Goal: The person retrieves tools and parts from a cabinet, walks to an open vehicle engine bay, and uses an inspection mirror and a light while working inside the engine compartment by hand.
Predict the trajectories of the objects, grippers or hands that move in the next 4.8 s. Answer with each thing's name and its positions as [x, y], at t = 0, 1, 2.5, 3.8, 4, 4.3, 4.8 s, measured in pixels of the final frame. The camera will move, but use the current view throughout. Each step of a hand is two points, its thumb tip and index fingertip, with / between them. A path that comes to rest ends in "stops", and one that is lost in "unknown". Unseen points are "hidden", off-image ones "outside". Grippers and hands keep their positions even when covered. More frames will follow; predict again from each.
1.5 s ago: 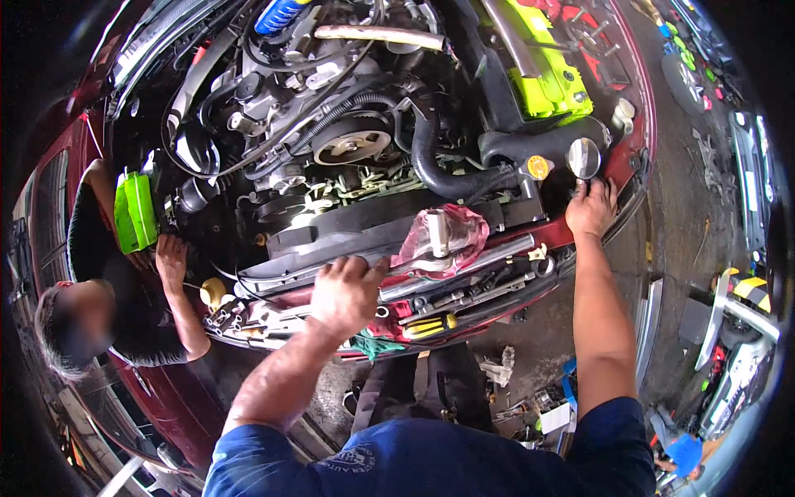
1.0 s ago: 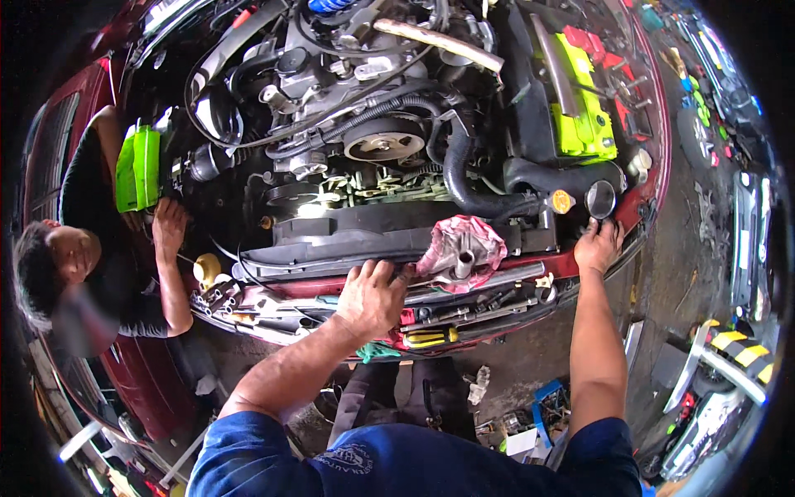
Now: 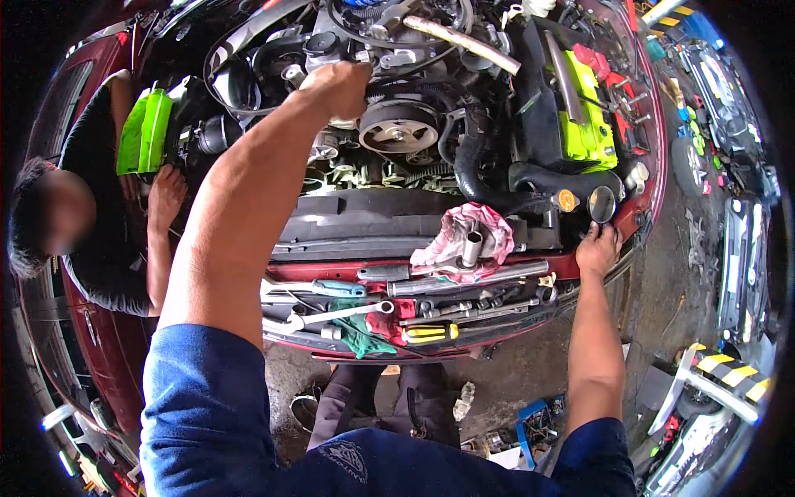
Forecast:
ratchet wrench with deep socket: [435, 268] [435, 268] [435, 268] [418, 249] [387, 147] [392, 185] hidden
left hand: [360, 98]/[359, 75] [355, 90]/[362, 80] [356, 97]/[361, 82] [422, 263]/[430, 243] [390, 177]/[401, 156] [397, 188]/[390, 183] [436, 198]/[427, 191]

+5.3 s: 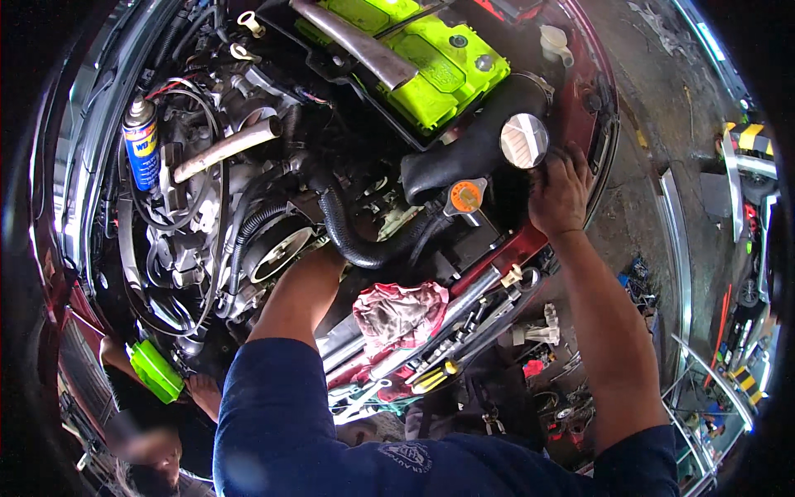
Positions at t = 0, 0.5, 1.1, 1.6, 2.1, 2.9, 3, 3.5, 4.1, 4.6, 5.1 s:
round inspection mirror: [524, 140] [534, 136] [549, 128] [248, 209] [234, 186] [236, 182] [236, 183] [237, 181] [238, 181] [241, 179] [236, 201]
left hand: [370, 236]/[361, 232] [360, 241]/[352, 236] [306, 260]/[300, 257] [300, 261]/[295, 259] [303, 252]/[298, 251] stops
right hand: [535, 166]/[548, 149] [542, 162]/[552, 149] [551, 154]/[561, 139] [274, 235]/[277, 234] [255, 212]/[244, 216] [255, 210]/[245, 205] [255, 211]/[245, 206] [256, 208]/[246, 207] [258, 205]/[245, 208] [259, 209]/[249, 207] [254, 232]/[246, 222]

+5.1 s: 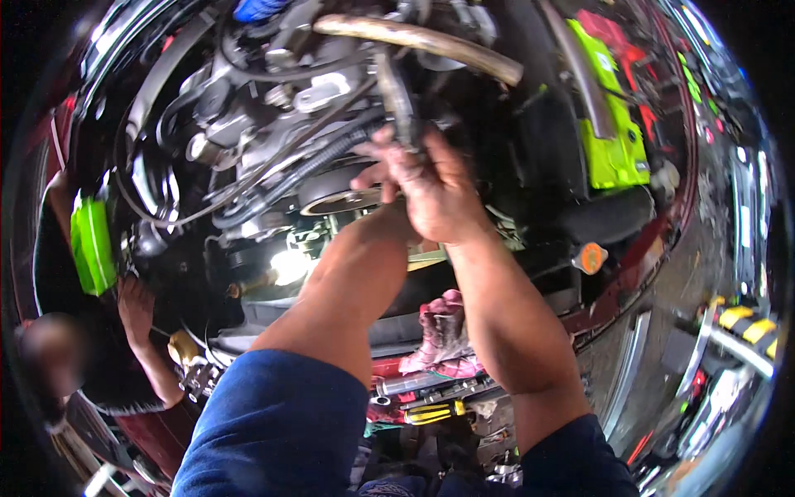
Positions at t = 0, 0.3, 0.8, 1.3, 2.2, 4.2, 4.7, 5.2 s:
round inspection mirror: [397, 99] [375, 103] [391, 95] [390, 100] hidden [419, 229] [417, 228] [436, 244]
ratchet wrench with deep socket: hidden hidden [351, 269] [422, 385] [414, 372] stops
corded work light: [276, 273] [276, 273] [276, 273] [276, 273] [270, 273] [325, 271] [326, 270] [294, 277]
right hand: [394, 150]/[380, 132] [388, 148]/[373, 126] [389, 135]/[375, 125] [401, 143]/[378, 135] [507, 226]/[516, 213] [439, 230]/[443, 223] [433, 229]/[438, 220] [452, 242]/[466, 235]

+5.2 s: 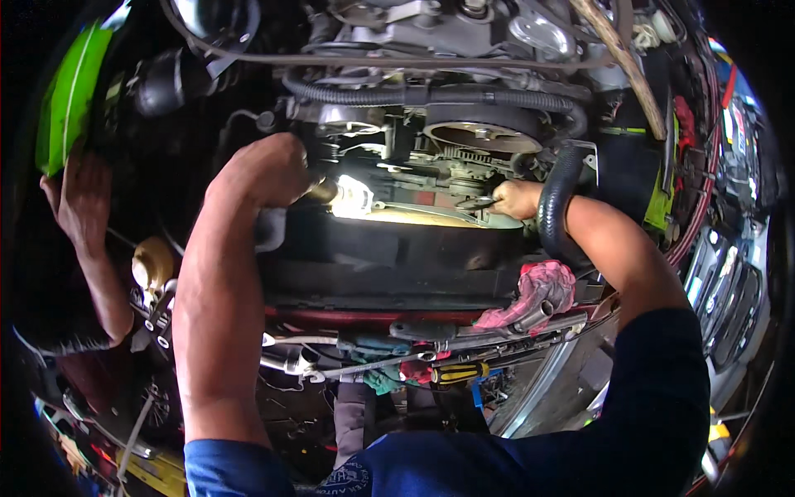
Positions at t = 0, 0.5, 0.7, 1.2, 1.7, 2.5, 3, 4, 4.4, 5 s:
round inspection mirror: [473, 204] [584, 211] [624, 226] hidden hidden hidden hidden [393, 186] [584, 216] [636, 248]
corded work light: [338, 194] [299, 193] [299, 196] [297, 198] [310, 167] hidden hidden [315, 191] [282, 175] hidden
left hand: [313, 182]/[299, 176] [271, 183]/[277, 169] [271, 182]/[281, 168] [272, 180]/[281, 171] [274, 178]/[284, 177] [284, 177]/[284, 177] [283, 179]/[285, 175] [272, 178]/[269, 172] [251, 175]/[244, 172] [463, 332]/[469, 323]
right hand: [492, 208]/[503, 206] [596, 218]/[605, 208] [641, 242]/[651, 235] [454, 196]/[463, 200] [383, 185]/[386, 176] [381, 186]/[386, 173] [385, 182]/[391, 172] [418, 193]/[430, 187] [586, 261]/[590, 241] [626, 262]/[633, 264]

